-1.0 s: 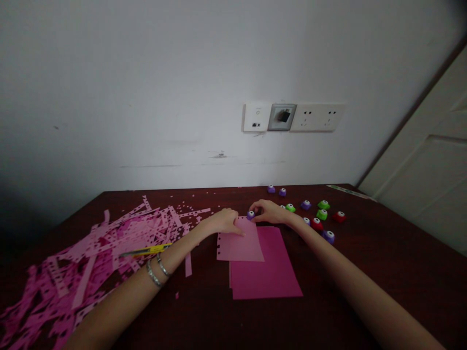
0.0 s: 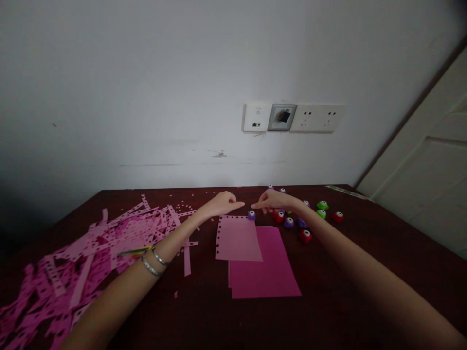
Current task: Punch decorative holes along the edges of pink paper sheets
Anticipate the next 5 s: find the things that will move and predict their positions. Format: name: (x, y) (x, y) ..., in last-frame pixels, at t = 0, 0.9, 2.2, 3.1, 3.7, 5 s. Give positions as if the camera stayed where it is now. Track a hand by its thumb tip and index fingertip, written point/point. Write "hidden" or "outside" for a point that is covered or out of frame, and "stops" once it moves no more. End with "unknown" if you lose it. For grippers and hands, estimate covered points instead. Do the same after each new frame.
purple craft punch: (251, 215) (252, 216) (252, 216) (251, 215) (252, 214) (268, 206)
left hand: (246, 204)/(234, 211) (257, 214)/(245, 218) (259, 215)/(246, 218) (246, 222)/(243, 218) (263, 263)/(252, 232) (262, 262)/(252, 233)
right hand: (252, 208)/(263, 213) (252, 219)/(259, 220) unknown

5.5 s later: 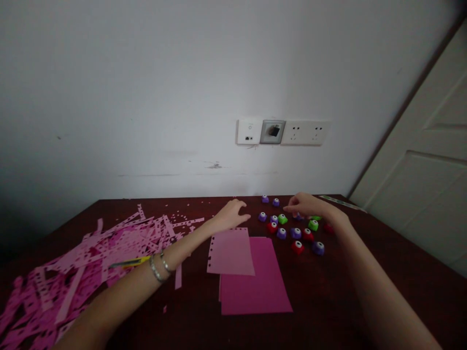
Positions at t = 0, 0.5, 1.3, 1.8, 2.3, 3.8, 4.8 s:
light pink punched paper sheet: (231, 252) (231, 252) (231, 252) (231, 252) (230, 252) (243, 254) (251, 247)
purple craft punch: (265, 199) (265, 199) (245, 200) (240, 220) stops
left hand: (251, 217)/(247, 207) (264, 203)/(259, 196) (250, 203)/(243, 204) (244, 223)/(234, 216) (232, 234)/(227, 227) (227, 250)/(225, 251) (235, 226)/(227, 232)
right hand: (284, 210)/(292, 216) (288, 214)/(297, 219) (280, 217)/(286, 220) (271, 224)/(275, 227) (261, 229)/(266, 234) (257, 236)/(255, 230) (264, 227)/(261, 229)

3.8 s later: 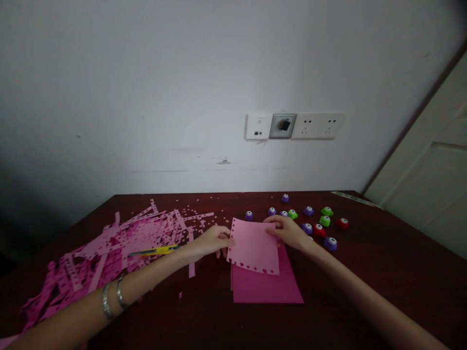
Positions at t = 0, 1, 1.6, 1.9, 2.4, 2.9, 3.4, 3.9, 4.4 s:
light pink punched paper sheet: (254, 246) (261, 241) (263, 240) (263, 238) stops
left hand: (238, 242)/(236, 244) (245, 220)/(237, 226) (242, 218)/(239, 225) (243, 217)/(241, 220) (241, 214)/(250, 213) (239, 214)/(248, 211) (249, 204)/(243, 212) (254, 213)/(243, 217) (255, 212)/(244, 218)
right hand: (267, 230)/(264, 224) (273, 222)/(270, 223) (274, 219)/(271, 221) (275, 219)/(272, 220) (273, 214)/(271, 215) (266, 210)/(267, 211) (247, 212)/(259, 218) stops

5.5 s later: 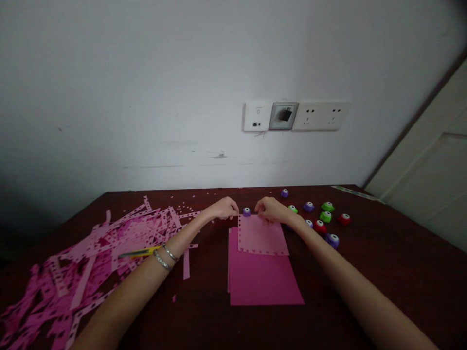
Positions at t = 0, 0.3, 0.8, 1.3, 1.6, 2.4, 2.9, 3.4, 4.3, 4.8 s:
purple craft punch: (247, 211) (247, 211) (247, 212) (284, 196) (341, 214) (344, 231) stops
purple craft punch: (285, 193) (285, 193) (285, 193) (285, 193) (285, 193) (285, 193) (284, 192) (273, 187) (247, 215) (246, 215)
left hand: (239, 215)/(239, 217) (239, 219)/(236, 221) (236, 211)/(232, 216) (236, 210)/(234, 215) (238, 211)/(235, 215) (270, 191)/(268, 188) (284, 197)/(283, 192) (273, 191)/(270, 187) (246, 220)/(244, 212) (243, 222)/(240, 216)
right hand: (266, 215)/(256, 215) (264, 220)/(256, 220) (248, 217)/(245, 208) (282, 203)/(285, 198) (332, 215)/(336, 210) (346, 227)/(344, 223) (346, 225)/(343, 225) (345, 226)/(342, 228) (324, 230)/(323, 232) (292, 236)/(289, 237)

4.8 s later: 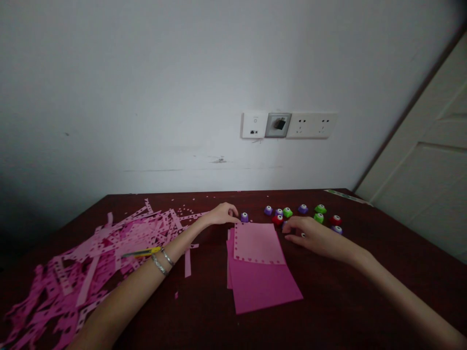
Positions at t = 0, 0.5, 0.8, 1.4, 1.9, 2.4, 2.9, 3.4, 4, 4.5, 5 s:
left hand: (242, 223)/(238, 218) (239, 227)/(237, 223) (239, 227)/(237, 224) (239, 224)/(237, 224) (235, 223)/(235, 224) (234, 222)/(235, 223) (235, 220)/(236, 222) (235, 217)/(234, 219) (238, 204)/(233, 210) (250, 207)/(238, 213) (249, 217)/(238, 219)
right hand: (287, 235)/(285, 237) (261, 229)/(258, 222) (262, 229)/(258, 225) (262, 226)/(259, 226) (262, 221)/(259, 225) (263, 220)/(259, 225) (262, 219)/(260, 223) (262, 217)/(259, 221) (248, 208)/(255, 217) (244, 216)/(252, 221) (246, 218)/(250, 221)

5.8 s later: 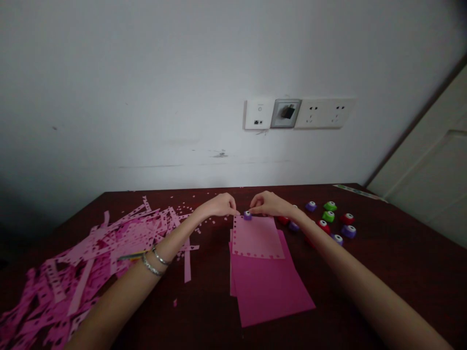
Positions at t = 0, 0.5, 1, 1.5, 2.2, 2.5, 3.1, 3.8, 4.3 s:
light pink punched paper sheet: (257, 237) (257, 238) (258, 237) (257, 237) (257, 238) (257, 237) (257, 208) (262, 222) (271, 259)
purple craft punch: (247, 215) (247, 215) (250, 211) (262, 208) hidden hidden hidden hidden (264, 212)
left hand: (240, 214)/(235, 215) (239, 215)/(235, 218) (239, 219)/(235, 221) (238, 223)/(235, 218) (236, 222)/(235, 219) (235, 211)/(233, 212) (228, 187)/(229, 197) (235, 220)/(235, 225) (236, 245)/(233, 236)
right hand: (250, 212)/(252, 212) (251, 219)/(247, 215) (253, 215)/(251, 211) (263, 210)/(264, 205) (256, 222)/(247, 214) (256, 222)/(247, 215) (273, 200)/(273, 202) (284, 218)/(281, 217) (289, 250)/(290, 251)

